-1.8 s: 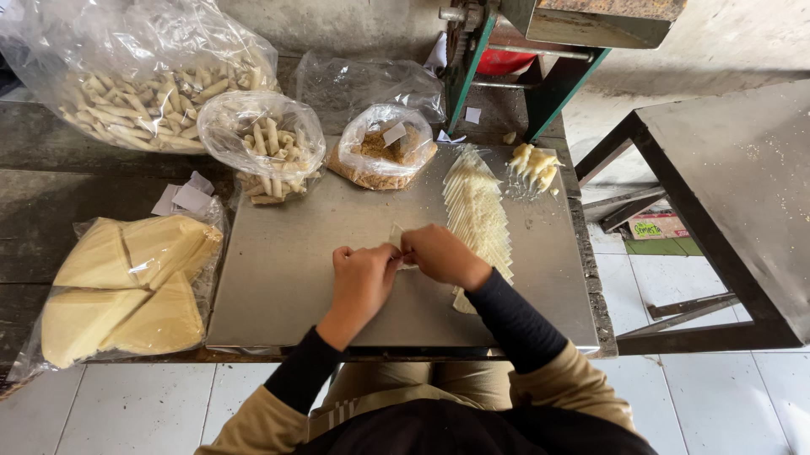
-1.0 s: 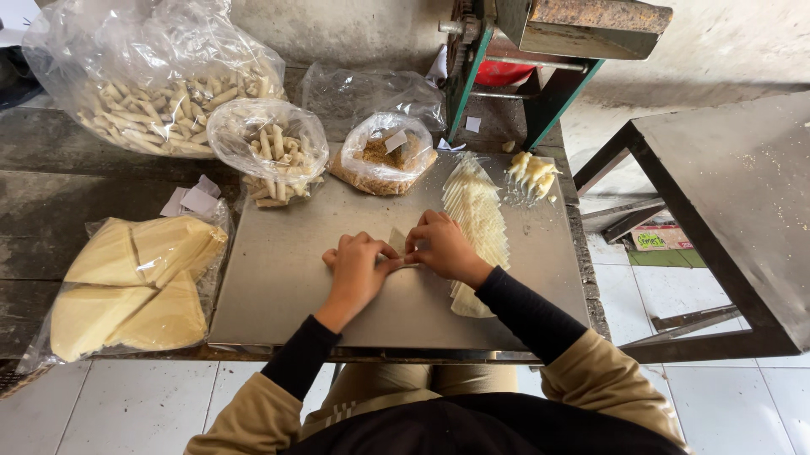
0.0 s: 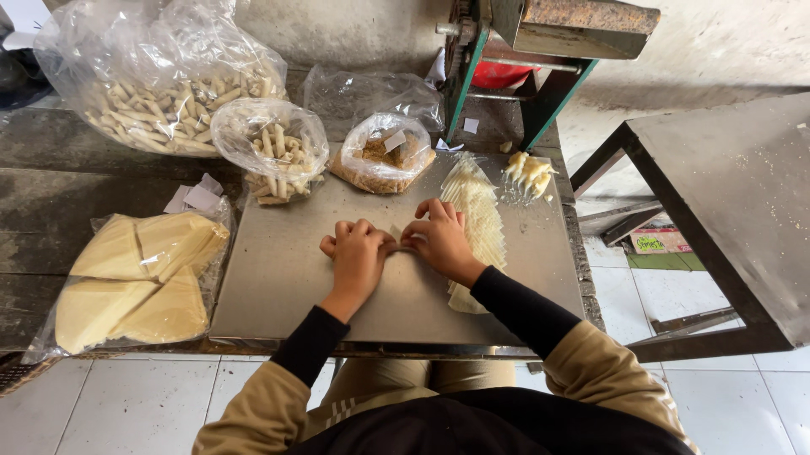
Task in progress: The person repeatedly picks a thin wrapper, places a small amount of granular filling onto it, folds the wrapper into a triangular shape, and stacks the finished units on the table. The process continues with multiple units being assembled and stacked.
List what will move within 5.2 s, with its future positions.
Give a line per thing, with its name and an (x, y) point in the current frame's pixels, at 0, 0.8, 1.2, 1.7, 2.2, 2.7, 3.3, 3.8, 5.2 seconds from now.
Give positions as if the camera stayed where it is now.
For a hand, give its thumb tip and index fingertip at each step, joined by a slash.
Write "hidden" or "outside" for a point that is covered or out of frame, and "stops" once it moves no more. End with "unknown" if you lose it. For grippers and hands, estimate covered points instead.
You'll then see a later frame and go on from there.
thin triangular pastry wrapper: hidden hidden hidden (464, 285) (481, 299) (514, 220) (412, 267) (416, 269) (408, 275)
left hand: (396, 245)/(391, 242) (400, 235)/(387, 221) (289, 126)/(268, 134) (448, 305)/(453, 287) (463, 295)/(463, 280) (464, 299)/(465, 283) (399, 270)/(392, 253) (405, 275)/(395, 253) (398, 294)/(383, 264)
right hand: (405, 243)/(407, 240) (412, 202)/(420, 197) (477, 270)/(481, 258) (466, 306)/(465, 300) (466, 327)/(473, 292) (515, 211)/(513, 210) (405, 138)/(414, 134) (401, 152)/(413, 139) (395, 140)/(389, 139)

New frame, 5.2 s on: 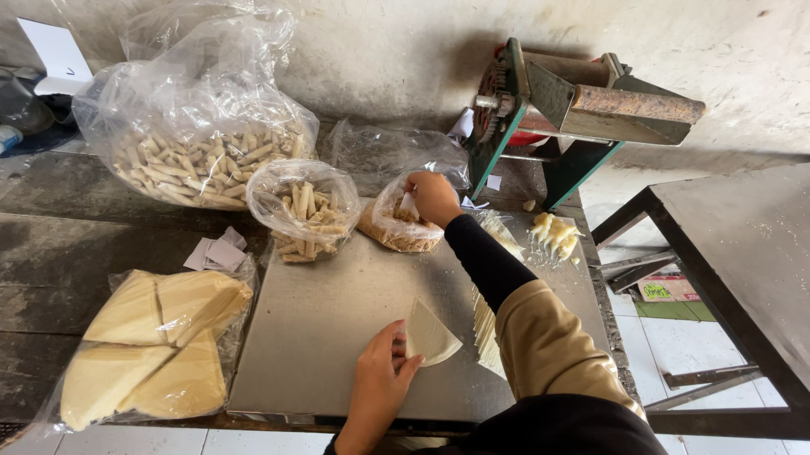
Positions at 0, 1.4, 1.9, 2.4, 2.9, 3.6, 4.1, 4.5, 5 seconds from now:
thin triangular pastry wrapper: (429, 336) (424, 342) (416, 335) (426, 335) (427, 334) (422, 333) (419, 323) stops
small white paper scoop: (408, 202) (422, 326) (429, 267) (434, 218) (408, 207) stops
left hand: (418, 357)/(402, 323) (404, 353)/(392, 327) (401, 351)/(390, 327) (401, 341)/(400, 324) (415, 346)/(414, 340) (413, 363)/(416, 347) (410, 350)/(414, 344) (412, 335)/(410, 331) (417, 337)/(403, 336)
right hand: (414, 192)/(409, 191) (429, 309)/(422, 304) (438, 347)/(425, 325) (452, 212)/(453, 202) (449, 348)/(461, 334) (449, 342)/(453, 341) (425, 366)/(422, 346) (422, 338)/(431, 328) (424, 336)/(433, 328)

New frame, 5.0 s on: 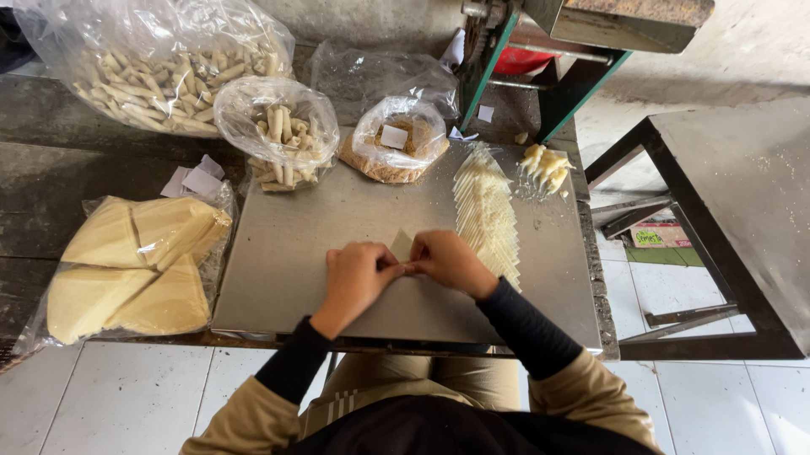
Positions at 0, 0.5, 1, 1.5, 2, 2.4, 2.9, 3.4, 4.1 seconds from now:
thin triangular pastry wrapper: (404, 253) (403, 248) (403, 246) (403, 237) (402, 221) hidden hidden hidden hidden
thin triangular pastry wrapper: hidden hidden hidden hidden hidden hidden (478, 273) (494, 226) (417, 261)
left hand: (403, 269)/(389, 269) (400, 261)/(387, 257) (400, 256)/(390, 253) (392, 237)/(380, 226) (404, 221)/(391, 214) (307, 114)/(280, 114) (456, 291)/(455, 284) (460, 270)/(456, 260) (396, 261)/(394, 261)
right hand: (410, 270)/(419, 262) (409, 259)/(419, 256) (411, 251)/(420, 245) (413, 230)/(419, 218) (425, 193)/(434, 191) (484, 256)/(492, 247) (477, 294)/(475, 290) (514, 210)/(507, 203) (406, 145)/(404, 137)

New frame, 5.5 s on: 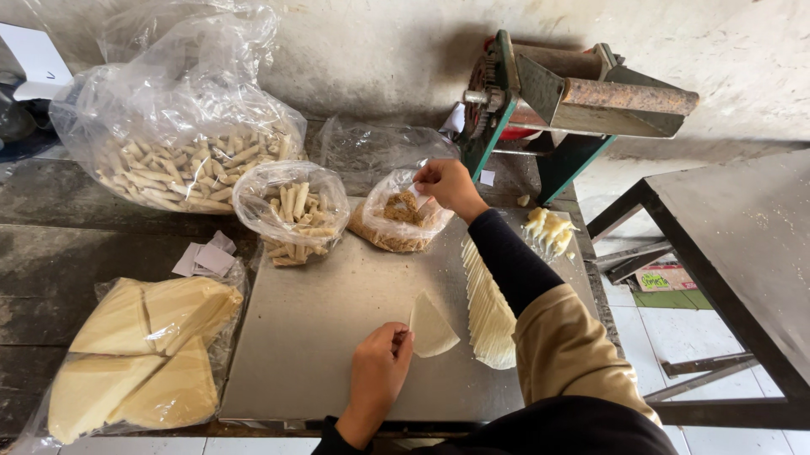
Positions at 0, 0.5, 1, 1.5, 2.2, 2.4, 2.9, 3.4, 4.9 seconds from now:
small white paper scoop: (419, 196) (426, 321) (420, 335) (442, 325) (423, 205) (409, 201) stops
left hand: (411, 334)/(406, 329) (405, 337)/(400, 335) (401, 335)/(397, 333) (402, 337)/(398, 334) (411, 344)/(412, 332) (415, 346)/(414, 336) (419, 349)/(418, 336) (419, 349)/(417, 342) (411, 342)/(413, 339)
right hand: (415, 187)/(416, 181) (426, 307)/(423, 301) (423, 322)/(417, 317) (441, 317)/(438, 314) (431, 198)/(429, 192) (414, 201)/(411, 179) (450, 349)/(460, 339) (453, 342)/(461, 340) (426, 351)/(425, 340)

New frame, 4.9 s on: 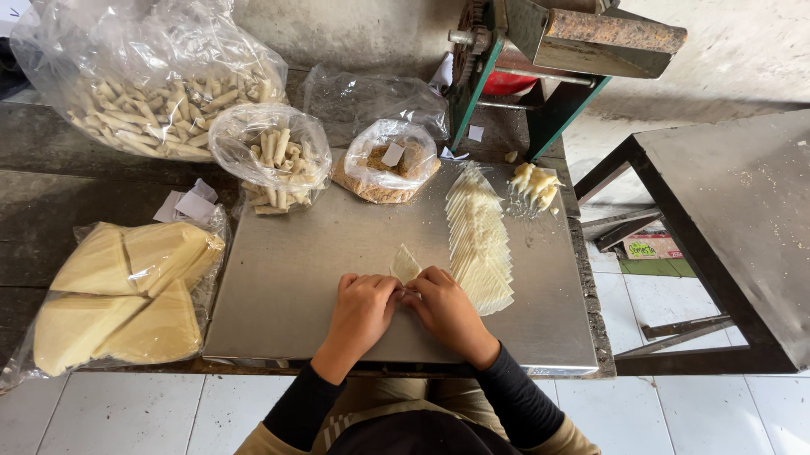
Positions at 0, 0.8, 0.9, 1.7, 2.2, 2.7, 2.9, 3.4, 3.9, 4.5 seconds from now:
thin triangular pastry wrapper: (405, 269) (405, 265) (403, 266) (403, 265) (402, 261) (402, 257) (402, 257) (405, 261) (401, 245) hidden
left hand: (395, 293)/(396, 290) (395, 287)/(395, 287) (399, 281)/(397, 282) (400, 275)/(394, 271) (405, 272)/(395, 268) (402, 269)/(392, 268) (402, 267)/(395, 266) (400, 262)/(390, 260) (408, 259)/(399, 242) (248, 155)/(229, 149)
right hand: (409, 301)/(408, 290) (417, 293)/(416, 287) (413, 285)/(416, 281) (408, 273)/(417, 268) (413, 266)/(420, 263) (411, 263)/(418, 261) (409, 265)/(416, 260) (412, 258)/(416, 253) (431, 218)/(439, 213) (497, 282)/(500, 275)

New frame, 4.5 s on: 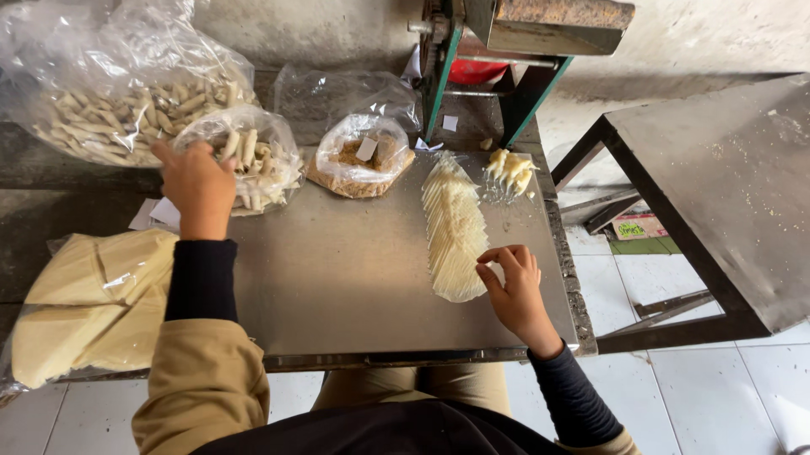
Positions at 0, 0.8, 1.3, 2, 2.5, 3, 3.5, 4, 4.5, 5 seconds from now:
thin triangular pastry wrapper: hidden hidden (450, 279) (453, 242) (396, 279) (398, 282) (399, 282) (397, 280) (398, 284) (394, 289)
small white paper scoop: (366, 149) (366, 149) (366, 149) (366, 149) (366, 149) (364, 140) (358, 143) (362, 155) (396, 214) (389, 278)
left hand: (225, 159)/(205, 154) (289, 142)/(283, 122) (423, 281)/(425, 263) (435, 277)/(429, 255) (379, 280)/(368, 264) (380, 281)/(373, 267) (382, 283)/(375, 268) (381, 282)/(373, 267) (377, 294)/(371, 278) (377, 296)/(368, 279)
right hand: (479, 268)/(482, 261) (447, 294)/(445, 290) (456, 276)/(460, 273) (478, 213)/(475, 207) (388, 150)/(395, 146) (377, 136)/(371, 126) (362, 137)/(366, 134) (370, 146)/(372, 144) (408, 205)/(407, 204) (398, 271)/(398, 264)

